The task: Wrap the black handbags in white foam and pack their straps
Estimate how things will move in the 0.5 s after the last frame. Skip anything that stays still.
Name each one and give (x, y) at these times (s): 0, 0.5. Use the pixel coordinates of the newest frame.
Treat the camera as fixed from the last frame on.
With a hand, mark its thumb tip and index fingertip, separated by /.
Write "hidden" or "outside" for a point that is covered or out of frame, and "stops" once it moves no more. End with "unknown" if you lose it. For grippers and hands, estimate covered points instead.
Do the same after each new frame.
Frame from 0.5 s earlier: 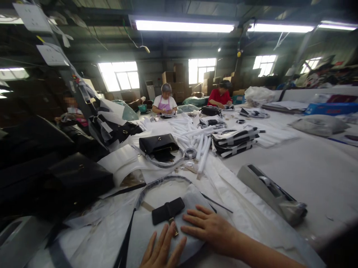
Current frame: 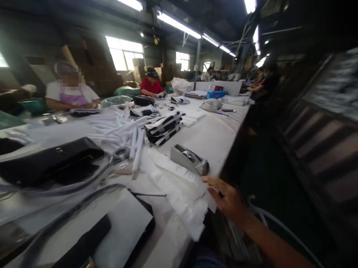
black handbag with foam cover: (98, 240) outside
right hand: (207, 192)/(200, 184) outside

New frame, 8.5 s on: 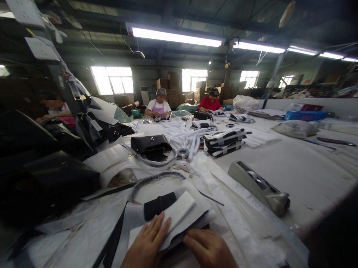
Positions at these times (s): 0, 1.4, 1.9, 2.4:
black handbag with foam cover: (163, 225) hidden (162, 224) (161, 216)
folded white foam pad: (163, 222) hidden (158, 224) (155, 218)
right hand: (192, 243)/(184, 240) (206, 263)/(202, 254) outside/(189, 255) (215, 245)/(211, 222)

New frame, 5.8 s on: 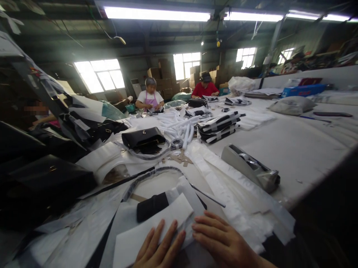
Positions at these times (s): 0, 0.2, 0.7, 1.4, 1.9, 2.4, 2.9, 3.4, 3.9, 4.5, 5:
thin white foam strip: (187, 227) (191, 236) (191, 241) (186, 230) (182, 215) (183, 214) (183, 213) (183, 216) (182, 214) (185, 224) (185, 221)
left hand: (176, 261)/(182, 235) (171, 256)/(182, 235) (162, 251)/(181, 233) (170, 251)/(182, 233) (178, 251)/(180, 226) (176, 244)/(182, 230) (177, 244)/(184, 234) (178, 243)/(184, 235) (178, 243)/(183, 235) (178, 244)/(183, 234) (187, 239)/(184, 235)
right hand: (209, 245)/(196, 238) outside/(208, 264) outside (193, 258)/(180, 226) (194, 230)/(181, 222) (194, 238)/(181, 224) (195, 233)/(182, 225) outside/(201, 265) outside (209, 260)/(198, 259) (212, 258)/(198, 254)

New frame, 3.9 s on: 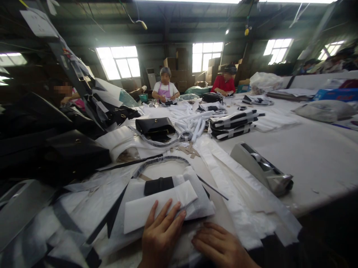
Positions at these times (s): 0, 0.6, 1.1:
thin white foam strip: (186, 197) (188, 206) (188, 203)
left hand: (180, 220)/(185, 214) (180, 220)/(185, 213) (189, 218)/(186, 214)
right hand: (206, 249)/(195, 243) (206, 238)/(197, 236) (209, 237)/(197, 232)

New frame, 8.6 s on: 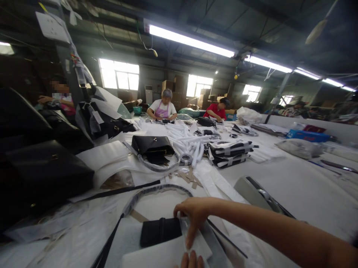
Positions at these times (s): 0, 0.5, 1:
black handbag with foam cover: (162, 246) (161, 246) (163, 258)
thin white foam strip: (187, 227) (190, 230) (193, 245)
right hand: (193, 253)/(175, 219) (181, 219)/(180, 214) outside/(192, 264)

